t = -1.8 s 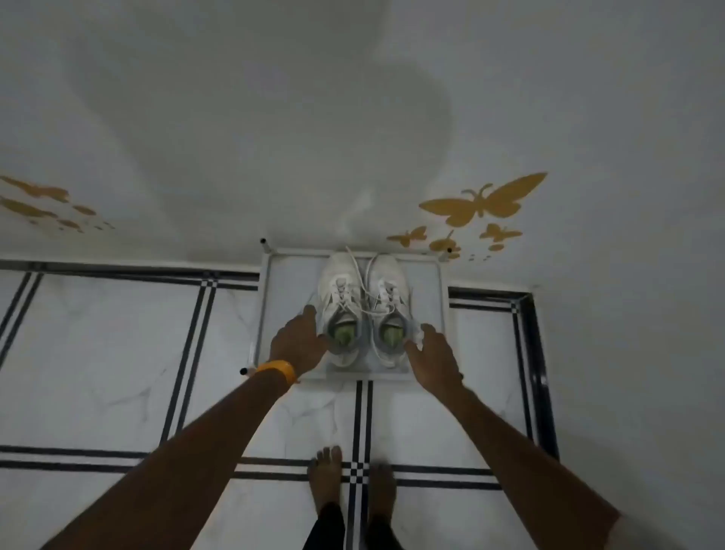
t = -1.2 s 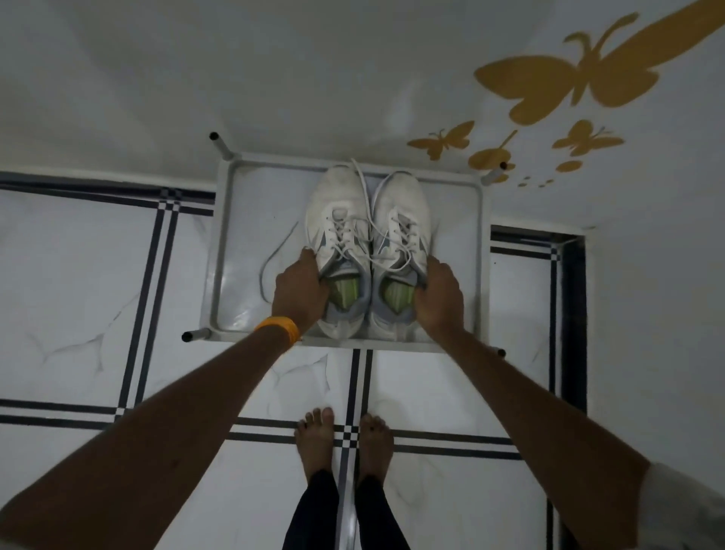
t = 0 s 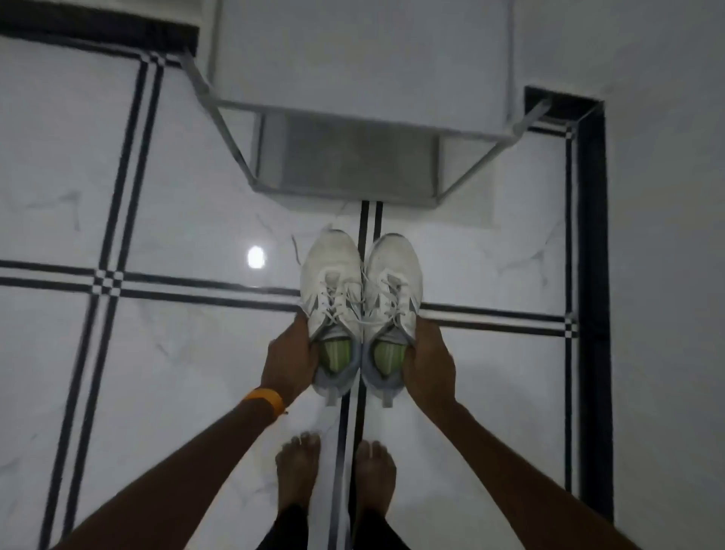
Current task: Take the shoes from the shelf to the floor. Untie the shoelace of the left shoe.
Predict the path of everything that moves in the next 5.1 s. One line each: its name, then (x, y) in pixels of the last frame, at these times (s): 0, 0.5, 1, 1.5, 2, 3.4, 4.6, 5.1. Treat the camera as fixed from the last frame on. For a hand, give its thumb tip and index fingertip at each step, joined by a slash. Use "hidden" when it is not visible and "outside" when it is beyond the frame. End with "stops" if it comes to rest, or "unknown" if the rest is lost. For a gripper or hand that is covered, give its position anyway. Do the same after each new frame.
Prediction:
white sneaker: (332, 312) (331, 303) (329, 320) (328, 320) (328, 323) (321, 354) (322, 343) (323, 355)
white sneaker: (391, 315) (371, 311) (372, 320) stops
left hand: (320, 334)/(315, 316) (318, 318)/(315, 306) (328, 309)/(329, 306) (326, 315)/(320, 311) (328, 316)/(315, 314) (331, 291)/(324, 305) (329, 289)/(322, 284) (324, 289)/(327, 299)
right hand: (411, 343)/(413, 325) (383, 330)/(386, 317) (346, 313)/(341, 310) (341, 316)/(339, 316) (337, 319)/(350, 326) (328, 303)/(328, 306) (344, 269)/(342, 264) (316, 314)/(325, 299)

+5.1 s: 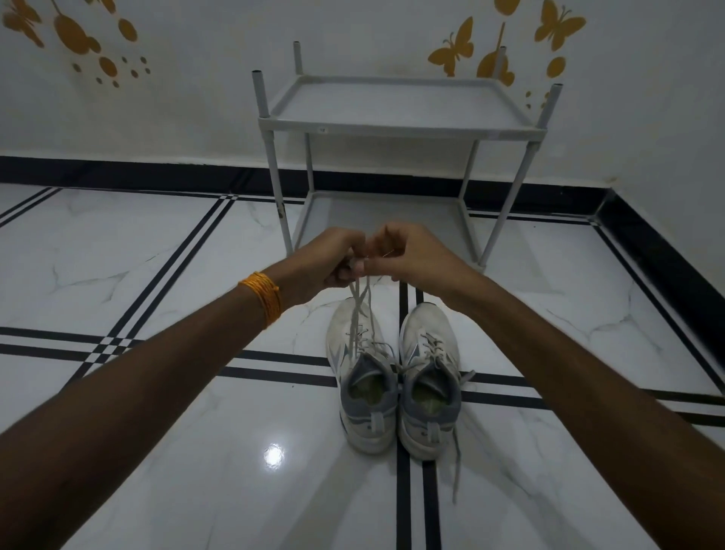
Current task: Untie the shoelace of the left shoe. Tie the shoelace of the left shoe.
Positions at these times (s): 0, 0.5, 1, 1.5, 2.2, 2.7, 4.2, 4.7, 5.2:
left hand: (364, 248)/(367, 262) (330, 240)/(326, 227) (251, 348)/(252, 330) (352, 348)/(348, 352) (329, 358)/(319, 367) (335, 363)/(329, 373) (371, 344)/(356, 336) (368, 340)/(362, 341) (362, 351)/(367, 347)
right hand: (354, 262)/(366, 257) (403, 249)/(408, 258) (452, 343)/(461, 342) (383, 350)/(383, 355) (406, 355)/(409, 364) (361, 328)/(353, 337) (360, 362)/(354, 339) (370, 360)/(371, 344) (370, 362)/(372, 353)

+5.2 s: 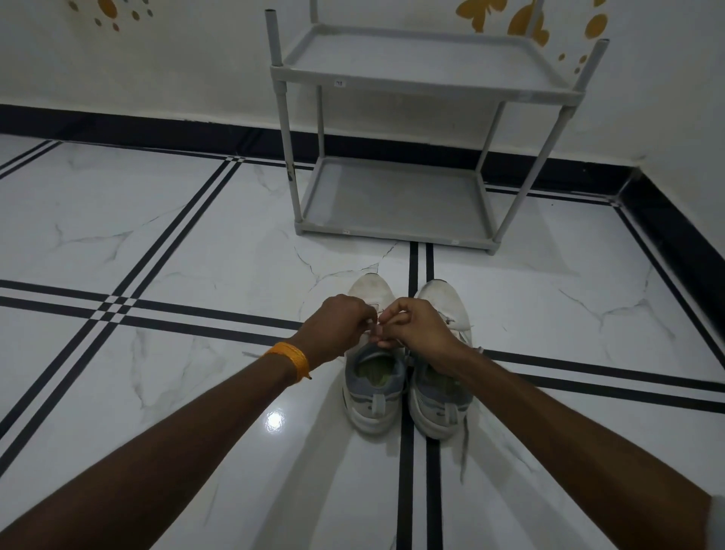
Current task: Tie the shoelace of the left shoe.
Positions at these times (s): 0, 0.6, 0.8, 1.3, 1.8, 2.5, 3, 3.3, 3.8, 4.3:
left hand: (371, 321)/(376, 317) (373, 319)/(372, 330) (373, 319)/(374, 333) (321, 328)/(316, 335) (310, 329)/(308, 331) (305, 337)/(306, 337) (334, 339)/(338, 324) (379, 331)/(386, 322) (385, 336)/(387, 333) (384, 337)/(380, 332)
right hand: (379, 333)/(381, 324) (375, 322)/(378, 312) (380, 320)/(388, 315) (437, 348)/(437, 339) (442, 346)/(430, 339) (439, 342)/(432, 320) (421, 341)/(436, 331) (388, 344)/(387, 328) (402, 338)/(403, 348) (399, 329)/(398, 340)

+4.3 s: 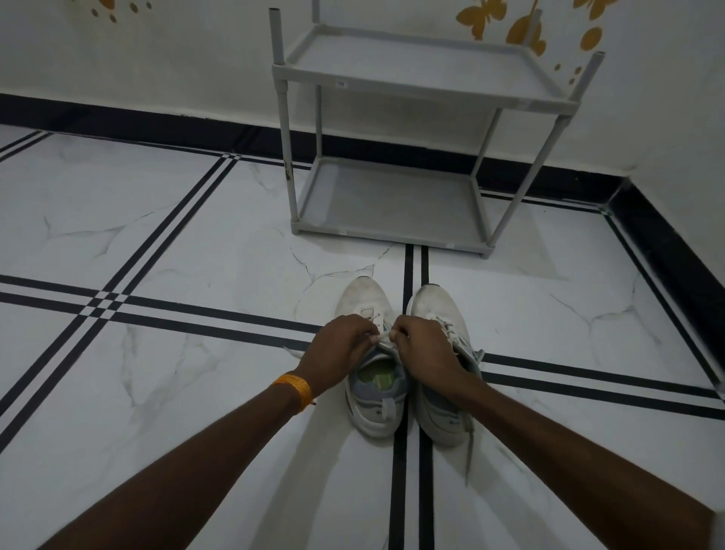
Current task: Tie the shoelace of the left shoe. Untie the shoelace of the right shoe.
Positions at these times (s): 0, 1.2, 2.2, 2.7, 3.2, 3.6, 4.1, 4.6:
white sneaker: (372, 356) (349, 349) (366, 351) stops
white sneaker: (441, 364) (441, 364) (441, 370) (442, 370) (437, 371) (440, 369) (460, 378) (456, 374)
left hand: (380, 338)/(376, 333) (330, 324)/(317, 329) (435, 357)/(431, 348) (432, 349)/(413, 359) (427, 363)/(415, 361) (431, 338)/(418, 340) (504, 301)/(487, 291) (493, 234)/(478, 254)
right hand: (395, 330)/(394, 341) (373, 325)/(371, 321) (447, 363)/(462, 364) (446, 357)/(475, 371) (435, 361)/(457, 367) (454, 331)/(476, 347) (488, 219)/(509, 242) (493, 275)/(486, 255)

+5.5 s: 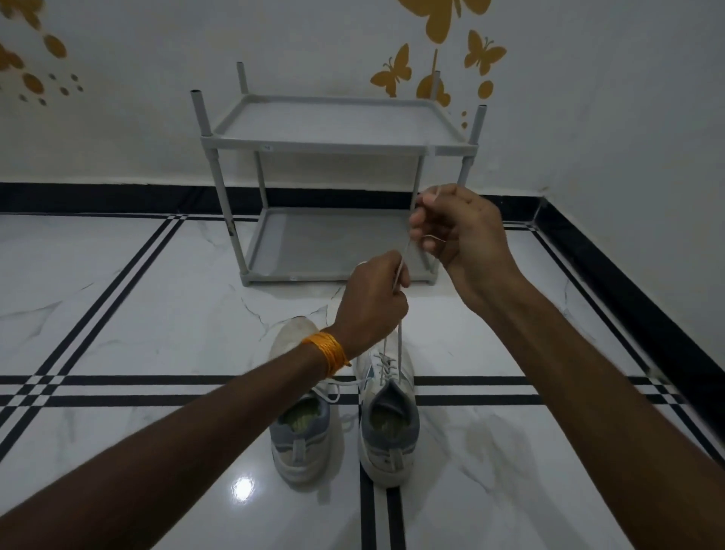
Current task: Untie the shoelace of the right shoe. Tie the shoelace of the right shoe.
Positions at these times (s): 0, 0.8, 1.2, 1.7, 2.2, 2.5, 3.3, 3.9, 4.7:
left hand: (389, 294)/(403, 285) (402, 300)/(401, 310) (395, 285)/(392, 296) (256, 357)/(253, 346) (384, 383)/(388, 374) (371, 385)/(373, 386) (364, 384)/(359, 385) (363, 385)/(358, 383) (377, 352)/(383, 351)
right hand: (425, 203)/(417, 205) (422, 284)/(421, 287) (405, 283)/(407, 304) (495, 381)/(509, 393) (395, 388)/(398, 383) (400, 382)/(406, 388) (388, 369)/(379, 375) (381, 374)/(372, 354) (380, 380)/(376, 358)

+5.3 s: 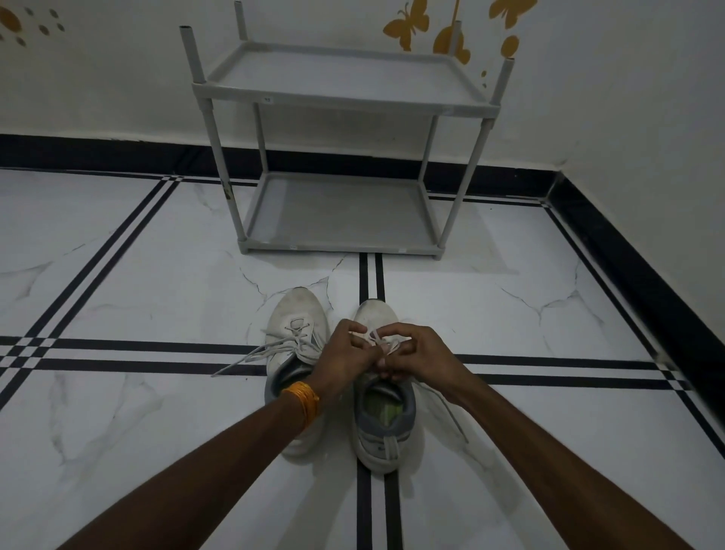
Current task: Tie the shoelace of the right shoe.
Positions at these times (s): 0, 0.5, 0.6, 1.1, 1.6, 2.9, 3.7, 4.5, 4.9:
left hand: (387, 346)/(369, 334) (381, 347)/(372, 355) (381, 351)/(376, 358) (378, 356)/(386, 358) (378, 351)/(379, 359) (349, 338)/(344, 348) (341, 335)/(340, 336) (327, 345)/(325, 334) (380, 352)/(385, 339)
right hand: (379, 365)/(374, 337) (391, 351)/(378, 344) (387, 349)/(381, 347) (389, 358)/(391, 352) (382, 354)/(390, 350) (414, 361)/(408, 362) (414, 368)/(432, 375) (431, 382)/(448, 389) (399, 364)/(409, 347)

